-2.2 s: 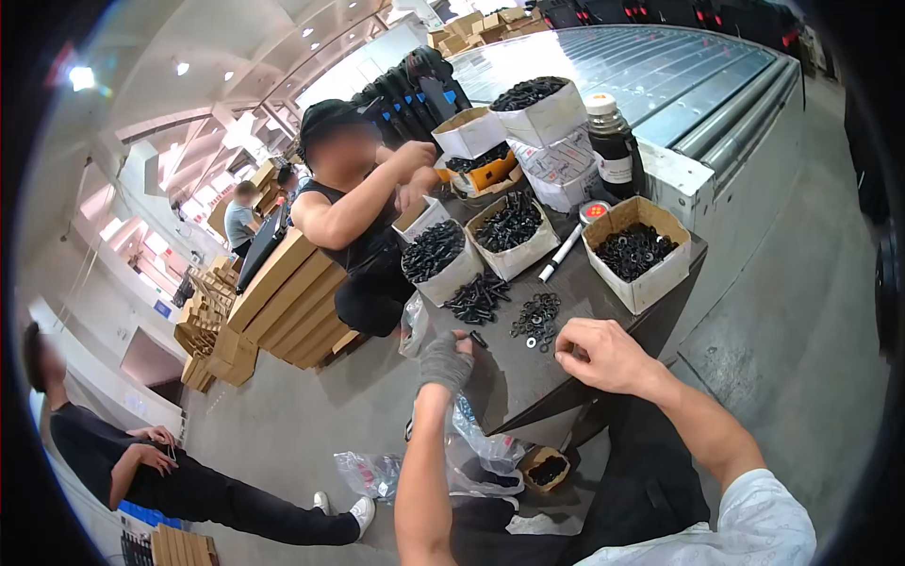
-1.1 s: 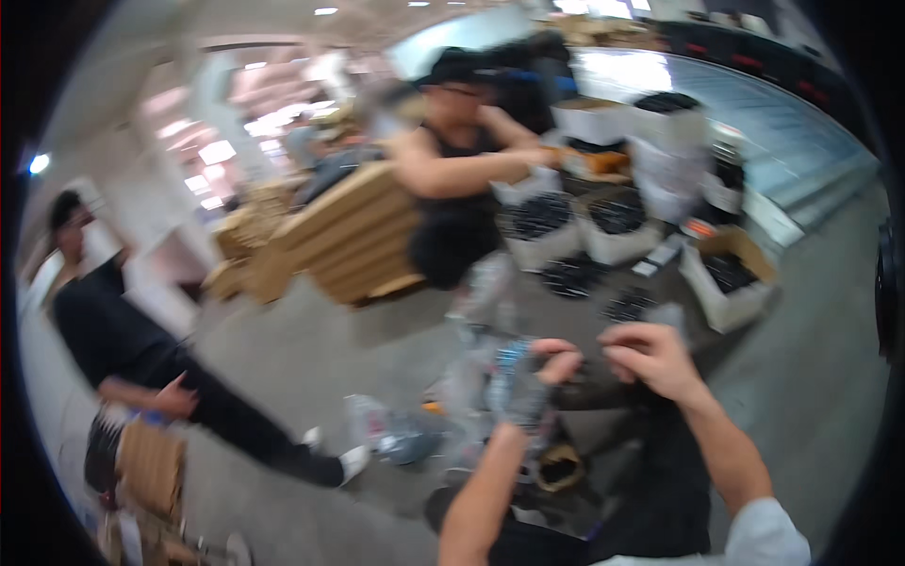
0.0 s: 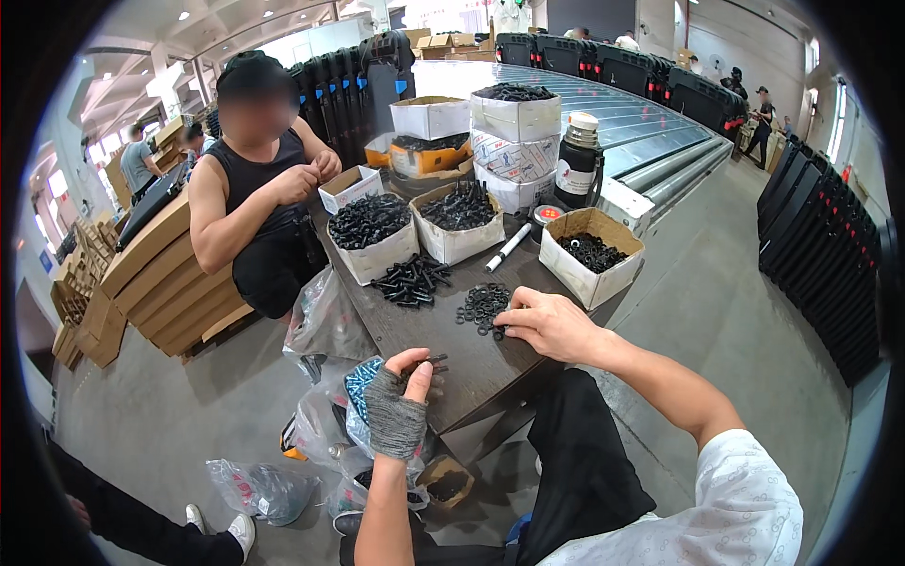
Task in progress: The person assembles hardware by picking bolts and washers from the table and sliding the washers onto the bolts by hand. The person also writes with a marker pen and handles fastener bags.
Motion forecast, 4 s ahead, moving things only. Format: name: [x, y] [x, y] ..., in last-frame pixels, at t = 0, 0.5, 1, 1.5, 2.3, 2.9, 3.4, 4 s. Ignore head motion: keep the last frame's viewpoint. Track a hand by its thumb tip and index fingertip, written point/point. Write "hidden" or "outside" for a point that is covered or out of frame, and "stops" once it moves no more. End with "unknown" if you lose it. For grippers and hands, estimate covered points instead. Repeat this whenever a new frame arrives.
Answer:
bunch of black bolts: [433, 364] [449, 353] [439, 338] [413, 323] [430, 329] [433, 329] [439, 329] [445, 324]
small black washer: hidden [499, 326] [451, 332] [418, 313] hidden hidden hidden hidden
left hand: [426, 365]/[424, 352] [446, 359]/[439, 343] [439, 346]/[426, 335] [406, 333]/[400, 327] [421, 337]/[415, 330] [424, 336]/[418, 329] [431, 338]/[423, 329] [438, 329]/[437, 316]
right hand: [513, 333]/[503, 323] [507, 328]/[504, 316] [460, 337]/[452, 338] [441, 323]/[430, 313] [485, 324]/[485, 316] [489, 322]/[486, 315] [479, 317]/[478, 309] [456, 324]/[448, 314]

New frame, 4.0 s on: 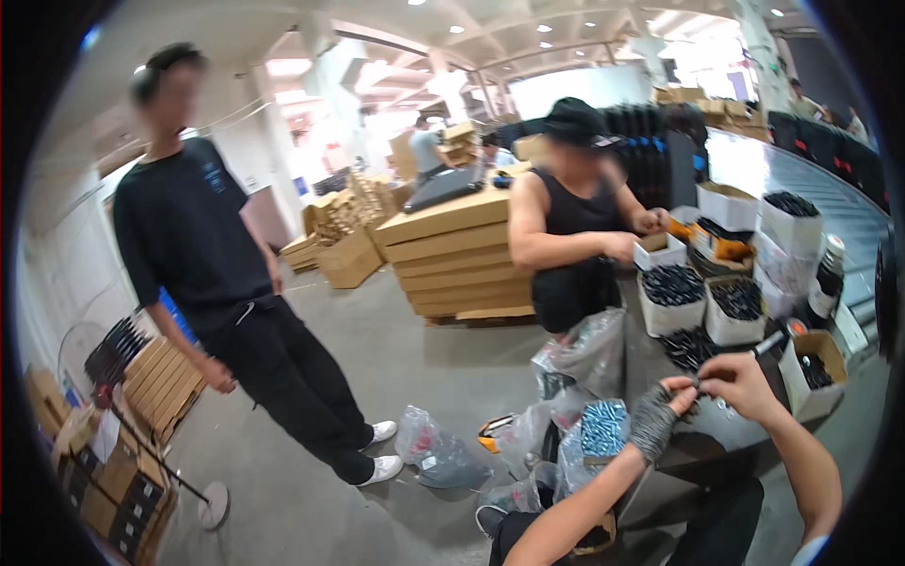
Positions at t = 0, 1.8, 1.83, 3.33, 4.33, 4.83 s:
bunch of black bolts: [694, 388] [677, 385] [678, 386] [674, 381] [687, 390] [689, 391]
left hand: [689, 389]/[690, 380] [667, 384]/[668, 374] [668, 384]/[668, 375] [665, 384]/[664, 378] [680, 389]/[681, 383] [683, 391]/[684, 384]
right hand: [706, 388]/[703, 379] [733, 410]/[733, 401] [731, 414]/[731, 404] [716, 411]/[717, 404] [698, 374]/[691, 376] [697, 366]/[690, 366]

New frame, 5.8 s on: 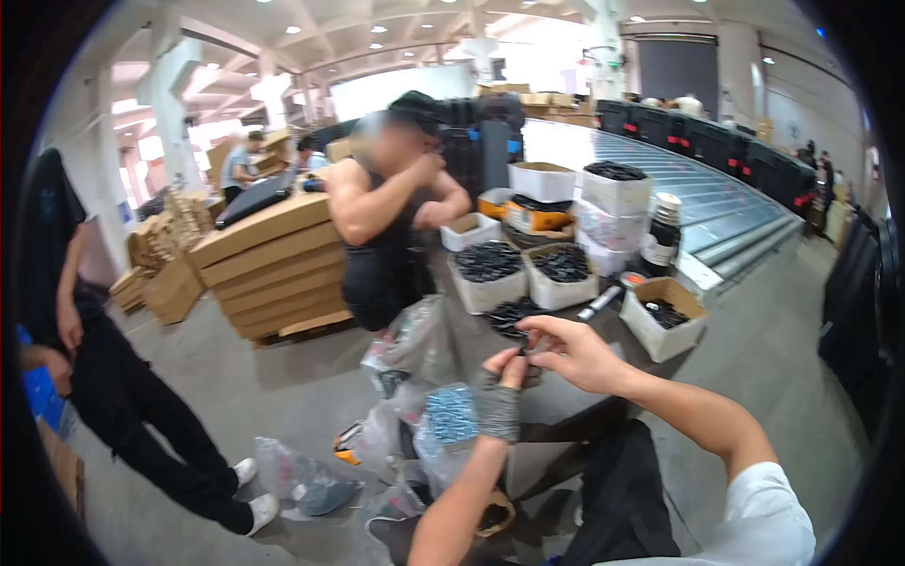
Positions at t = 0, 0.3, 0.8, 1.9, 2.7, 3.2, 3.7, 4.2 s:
bunch of black bolts: [523, 350] [537, 351] [525, 368] [496, 522] hidden hidden hidden hidden
left hand: [518, 356]/[518, 348] [533, 359]/[532, 348] [527, 367]/[514, 343] [422, 517]/[411, 498] [445, 549]/[438, 525] [457, 539]/[452, 519] [456, 482]/[455, 474] [529, 352]/[526, 333]
right hand: [537, 359]/[522, 329] [547, 359]/[538, 340] [533, 363]/[520, 356] [502, 524]/[497, 521] [513, 522]/[512, 516] [521, 522]/[520, 521] [491, 521]/[491, 518] [525, 527]/[509, 525]

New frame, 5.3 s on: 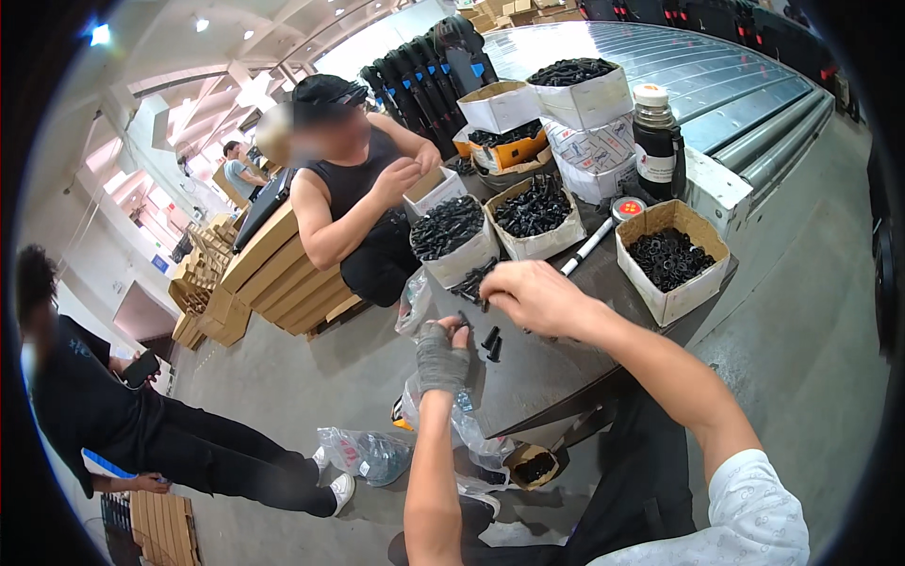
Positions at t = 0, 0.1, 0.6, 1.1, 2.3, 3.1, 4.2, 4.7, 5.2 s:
bunch of black bolts: [464, 320] [468, 320] [459, 313] [462, 304] [475, 365] [481, 358] [477, 346] stops
left hand: [462, 329]/[453, 321] [466, 328]/[458, 319] [468, 312]/[460, 303] [462, 309]/[458, 297] [467, 373]/[461, 364] [476, 367]/[470, 358] [471, 356]/[464, 350] [468, 352]/[460, 347] [478, 350]/[471, 343]
right hand: [494, 311]/[487, 297] [492, 330]/[478, 310] [491, 346]/[482, 334] [489, 314]/[479, 298] [552, 317]/[545, 303] [535, 308]/[536, 301] [492, 334]/[494, 329] [488, 333]/[481, 330] [488, 338]/[485, 341]

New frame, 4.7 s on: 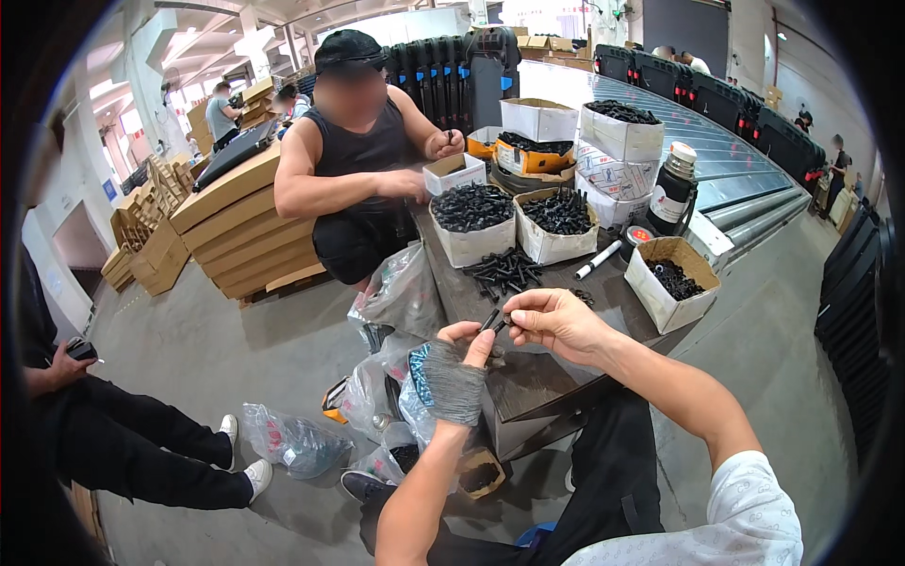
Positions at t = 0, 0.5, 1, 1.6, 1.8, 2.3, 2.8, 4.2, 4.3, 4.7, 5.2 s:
small black washer: [506, 317] [502, 323] [486, 318] hidden hidden hidden hidden hidden hidden hidden hidden
left hand: [488, 333]/[476, 327] [495, 333]/[484, 326] [478, 328]/[471, 320] [474, 327]/[466, 308] [482, 330]/[474, 310] [495, 341]/[493, 329] stops
right hand: [516, 315]/[505, 312] [513, 321]/[506, 324] [492, 320]/[495, 311] [491, 312]/[490, 299] [510, 313]/[506, 304] [559, 313]/[550, 304] [558, 321]/[551, 313] [551, 304]/[542, 299] [552, 300]/[543, 296] [537, 335]/[529, 335] [534, 331]/[535, 330]

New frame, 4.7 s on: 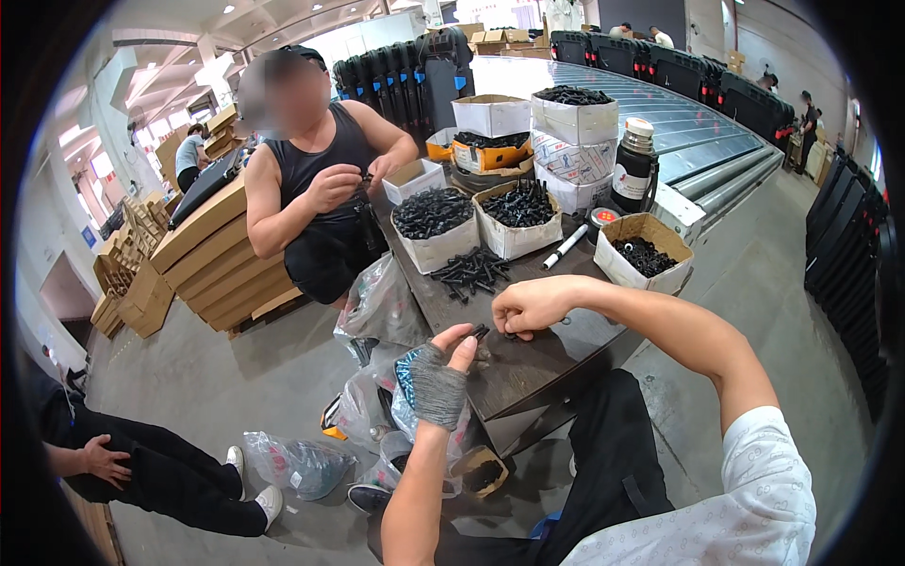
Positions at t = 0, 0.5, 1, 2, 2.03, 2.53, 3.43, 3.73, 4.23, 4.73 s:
bunch of black bolts: [478, 333] [472, 334] [467, 338] [466, 337] [467, 336] [477, 338] [470, 345] [479, 351] [468, 346] [469, 343]
small black washer: hidden hidden hidden hidden hidden hidden hidden [490, 327] [462, 334] [464, 337]
left hand: [471, 341]/[466, 327] [464, 343]/[461, 329] [461, 345]/[460, 332] [458, 344]/[460, 328] [459, 345]/[461, 329] [470, 346]/[468, 330] [464, 355]/[462, 342] [469, 358]/[469, 343] [456, 352]/[459, 339] [459, 349]/[460, 337]
right hand: [510, 330]/[504, 330] [507, 326]/[507, 325] [504, 335]/[502, 332] [515, 339]/[515, 329] [516, 342]/[517, 332] [519, 356]/[514, 348] [547, 359]/[533, 349] [497, 322]/[491, 324] [472, 329]/[464, 331] [469, 330]/[462, 333]

